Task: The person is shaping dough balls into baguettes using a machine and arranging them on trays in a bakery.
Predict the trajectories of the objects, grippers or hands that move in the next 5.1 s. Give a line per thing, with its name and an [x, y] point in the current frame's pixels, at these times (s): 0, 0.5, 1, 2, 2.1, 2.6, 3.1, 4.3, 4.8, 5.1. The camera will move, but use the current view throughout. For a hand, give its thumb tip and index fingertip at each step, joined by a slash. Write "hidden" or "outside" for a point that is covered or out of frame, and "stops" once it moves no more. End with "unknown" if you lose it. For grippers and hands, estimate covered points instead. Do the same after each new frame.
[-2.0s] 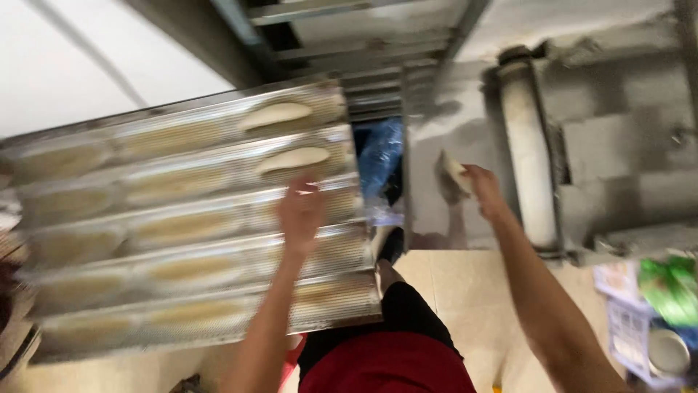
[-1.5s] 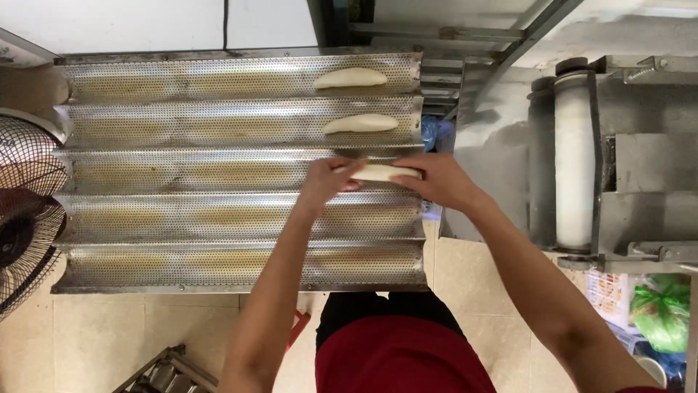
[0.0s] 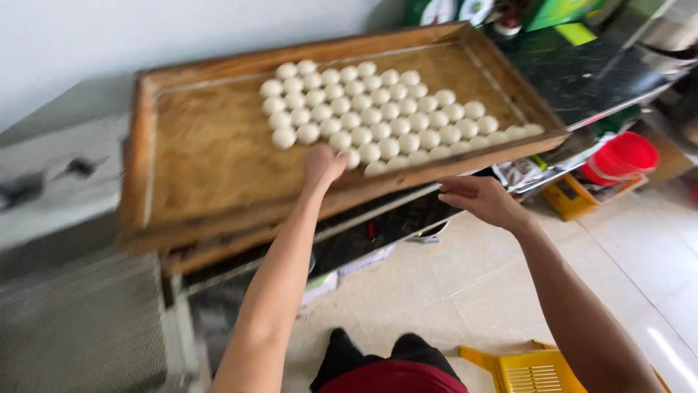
round dough ball: [325, 153] [321, 144] [233, 172] [48, 231] [44, 220] [50, 214] outside hidden hidden hidden
round dough ball: [284, 138] [284, 138] [285, 134] [41, 218] [35, 208] [6, 197] hidden hidden hidden hidden
round dough ball: [487, 124] [470, 104] [481, 90] outside outside hidden hidden hidden hidden hidden
round dough ball: [272, 88] [272, 88] [272, 88] hidden hidden hidden hidden [268, 93] [172, 142] [88, 185]
round dough ball: [287, 71] [287, 71] [287, 71] [287, 71] [287, 71] [287, 71] [287, 71] [287, 71] [221, 49] [57, 162]
round dough ball: [306, 68] [306, 68] [306, 68] hidden hidden hidden hidden [302, 62] [261, 48] [45, 137]
left hand: [351, 152]/[340, 158] [317, 137]/[312, 131] [298, 132]/[287, 133] [5, 222]/[33, 212] [1, 212]/[27, 203] [0, 236]/[28, 202] [2, 215]/[36, 201] [269, 59]/[267, 76] [229, 55]/[212, 48] [54, 158]/[63, 159]
right hand: [448, 197]/[442, 179] [472, 118]/[468, 102] [468, 101]/[472, 84] outside [2, 186]/[11, 183] outside/[6, 187] outside/[1, 181] [303, 66]/[306, 60] [271, 44]/[269, 41] [63, 140]/[50, 127]

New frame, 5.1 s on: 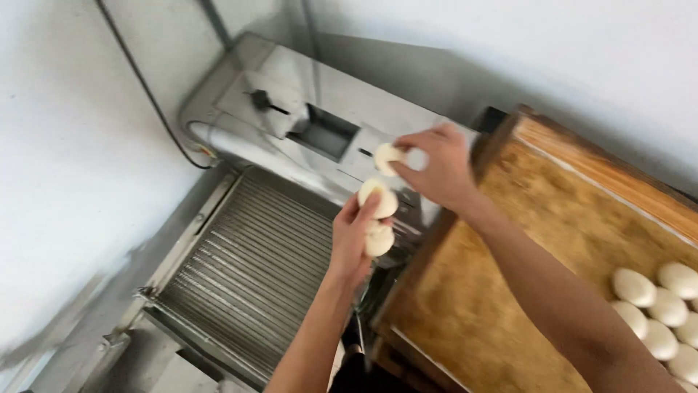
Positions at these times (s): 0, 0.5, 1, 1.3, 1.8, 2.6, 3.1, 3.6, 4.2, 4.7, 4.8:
round dough ball: [377, 239] [330, 197] [323, 192] [320, 138] hidden hidden hidden hidden hidden hidden hidden
round dough ball: [377, 199] [320, 165] [302, 134] hidden hidden hidden hidden hidden hidden hidden hidden
round dough ball: [389, 158] [299, 138] hidden hidden hidden hidden hidden hidden hidden hidden hidden
left hand: [382, 201]/[381, 187] [302, 167]/[323, 164] [295, 175]/[324, 162] [286, 163]/[311, 152] [222, 293]/[257, 278] outside outside outside outside outside outside
right hand: [397, 166]/[401, 145] [316, 158]/[324, 149] [316, 142]/[316, 137] [318, 144]/[324, 134] [405, 166]/[405, 168] outside outside outside outside outside outside

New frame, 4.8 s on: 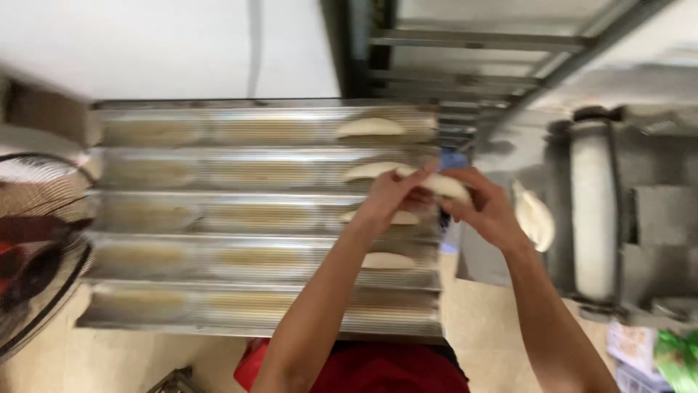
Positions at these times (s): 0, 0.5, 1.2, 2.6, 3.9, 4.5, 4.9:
shaped dough roll: [434, 183] [260, 129] [276, 129] stops
shaped dough roll: hidden hidden [537, 221] [276, 171] stops
shaped dough roll: hidden hidden hidden [548, 205] [274, 212] stops
shaped dough roll: hidden hidden hidden hidden [503, 224] [545, 215] [529, 218]
left hand: [425, 174]/[423, 180] [248, 121]/[243, 120] [414, 185]/[413, 178] [281, 169]/[268, 167] [259, 205]/[246, 203] [428, 210]/[425, 201] [490, 229]/[478, 208]
right hand: [451, 196]/[451, 170] [274, 139]/[265, 122] [534, 228]/[553, 223] [546, 196]/[556, 194] [316, 223]/[315, 207] [533, 218]/[549, 219] [551, 222]/[534, 209]

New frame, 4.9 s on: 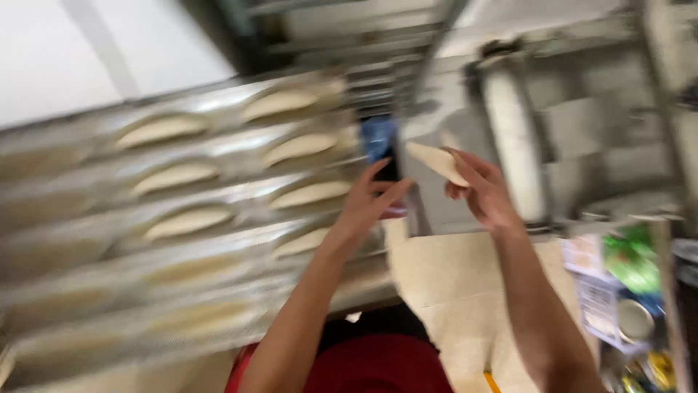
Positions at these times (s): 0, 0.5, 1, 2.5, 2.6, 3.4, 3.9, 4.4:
shaped dough roll: [438, 163] [193, 271] [198, 267] [198, 267] [198, 267] hidden hidden hidden
shaped dough roll: [453, 155] [453, 155] [453, 155] [30, 157] [8, 164] hidden hidden hidden
left hand: [400, 183]/[390, 165] [181, 265]/[185, 260] [170, 263]/[164, 259] outside outside outside outside outside
right hand: [459, 163]/[445, 153] [218, 281]/[217, 261] [357, 183]/[353, 168] [61, 159]/[49, 142] [85, 157]/[76, 139] outside outside outside

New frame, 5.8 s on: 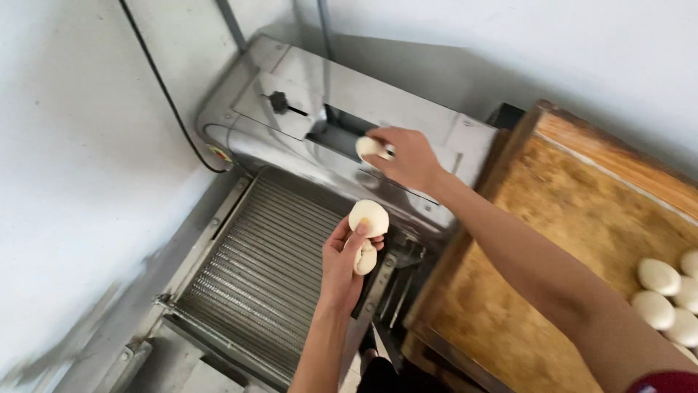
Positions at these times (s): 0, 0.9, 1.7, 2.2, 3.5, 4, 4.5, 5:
round dough ball: [363, 258] [340, 160] hidden hidden hidden hidden hidden hidden
round dough ball: [369, 218] [327, 137] hidden hidden hidden hidden hidden hidden
round dough ball: hidden hidden hidden hidden [600, 314] [406, 260] [340, 204] [349, 193]
round dough ball: hidden hidden hidden hidden [627, 313] [410, 218] [333, 175] [322, 134]
round dough ball: hidden hidden hidden hidden outside [511, 159] [322, 137] hidden
left hand: [364, 225]/[371, 215] [311, 171]/[339, 150] [524, 241]/[532, 226] [629, 287]/[611, 261] [634, 329]/[628, 302] [390, 213]/[410, 204] [316, 173]/[339, 168] [310, 179]/[343, 163]
right hand: [369, 159]/[370, 136] [349, 151]/[347, 141] unknown

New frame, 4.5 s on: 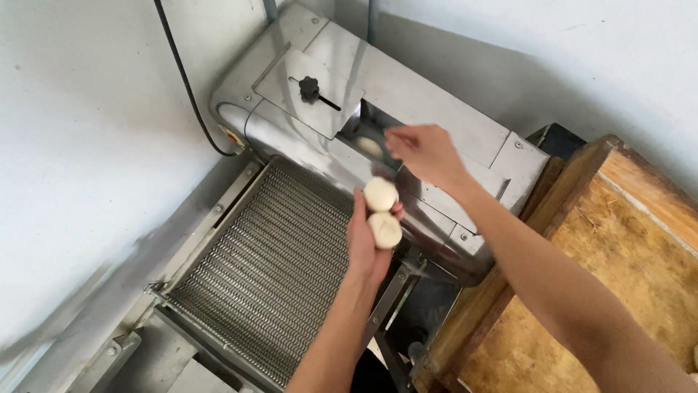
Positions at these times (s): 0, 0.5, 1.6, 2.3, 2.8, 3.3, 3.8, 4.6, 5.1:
round dough ball: [384, 230] [392, 215] hidden hidden hidden hidden hidden hidden hidden
round dough ball: [380, 194] [368, 141] hidden hidden hidden hidden hidden hidden hidden
left hand: [360, 190]/[386, 186] [349, 193]/[387, 178] outside outside outside outside outside outside outside
right hand: [389, 144]/[386, 140] [377, 140]/[372, 130] [283, 391]/[282, 368] outside outside outside outside outside outside

